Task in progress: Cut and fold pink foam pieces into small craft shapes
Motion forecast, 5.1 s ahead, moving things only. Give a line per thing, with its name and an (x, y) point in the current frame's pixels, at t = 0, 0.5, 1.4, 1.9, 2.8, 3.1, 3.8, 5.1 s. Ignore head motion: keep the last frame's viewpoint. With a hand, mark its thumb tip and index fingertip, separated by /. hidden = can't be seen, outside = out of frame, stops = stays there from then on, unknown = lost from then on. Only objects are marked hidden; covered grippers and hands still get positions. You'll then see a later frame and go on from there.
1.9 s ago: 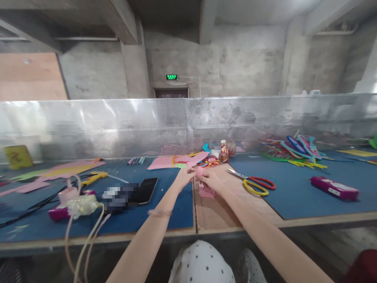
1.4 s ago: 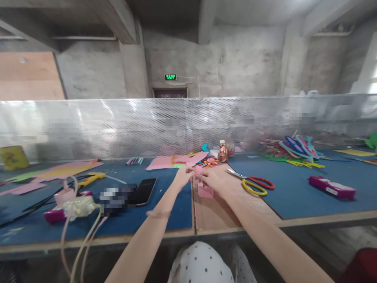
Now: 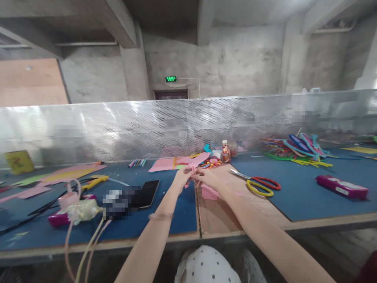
right hand: (192, 176)/(191, 176) (198, 174)/(195, 176) (200, 171)/(199, 169) (201, 173)/(196, 170) (197, 170)/(196, 171) (197, 170)/(195, 172) (197, 170)/(196, 170) (198, 169)/(197, 169)

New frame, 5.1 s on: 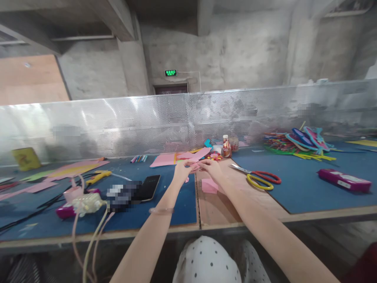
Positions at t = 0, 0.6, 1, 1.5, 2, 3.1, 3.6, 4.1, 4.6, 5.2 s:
right hand: (199, 163)/(197, 164) (199, 163)/(197, 164) (199, 163)/(198, 164) (198, 163)/(197, 164) (193, 166)/(195, 170) (195, 166)/(195, 170) (197, 164)/(196, 170) (197, 165)/(196, 171) (194, 168)/(195, 173) (194, 171)/(196, 176)

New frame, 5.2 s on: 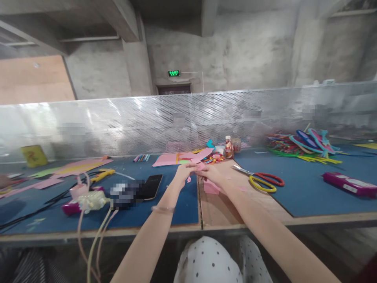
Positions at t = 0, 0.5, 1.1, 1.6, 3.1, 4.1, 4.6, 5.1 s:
small folded pink craft piece: (200, 167) (196, 164) stops
left hand: (200, 168)/(198, 165) (195, 165)/(195, 165) (196, 167)/(196, 168) (198, 167)/(196, 169) (194, 165)/(194, 166) (190, 161)/(189, 161) (190, 158)/(195, 166) (193, 161)/(194, 164)
right hand: (196, 172)/(198, 177) (198, 168)/(201, 172) (198, 168)/(199, 164) (196, 170)/(195, 164) (199, 168)/(197, 169) (199, 168)/(194, 167) (200, 168)/(195, 166) (201, 167)/(196, 164)

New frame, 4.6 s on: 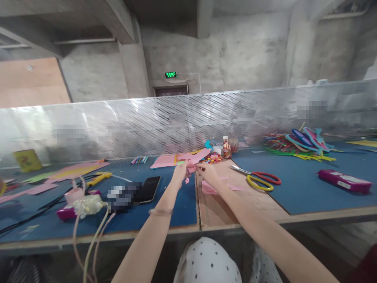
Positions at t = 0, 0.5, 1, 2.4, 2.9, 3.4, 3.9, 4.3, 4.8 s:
left hand: (188, 159)/(193, 166) (191, 162)/(192, 164) (192, 166)/(187, 162) (189, 160)/(191, 162) (193, 167)/(193, 164) (191, 164)/(186, 164) (190, 164)/(185, 163) (195, 162)/(193, 164) (195, 165)/(193, 166)

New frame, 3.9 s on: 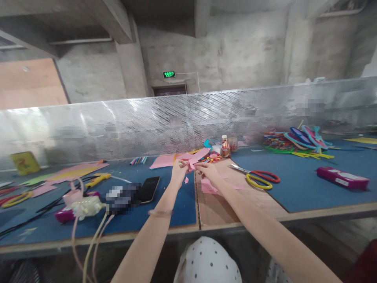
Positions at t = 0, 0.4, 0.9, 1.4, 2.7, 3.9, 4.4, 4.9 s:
left hand: (190, 164)/(185, 163) (195, 162)/(193, 164) (194, 164)/(193, 165) (196, 164)/(194, 164) (196, 165)/(197, 162) (193, 167)/(189, 161) stops

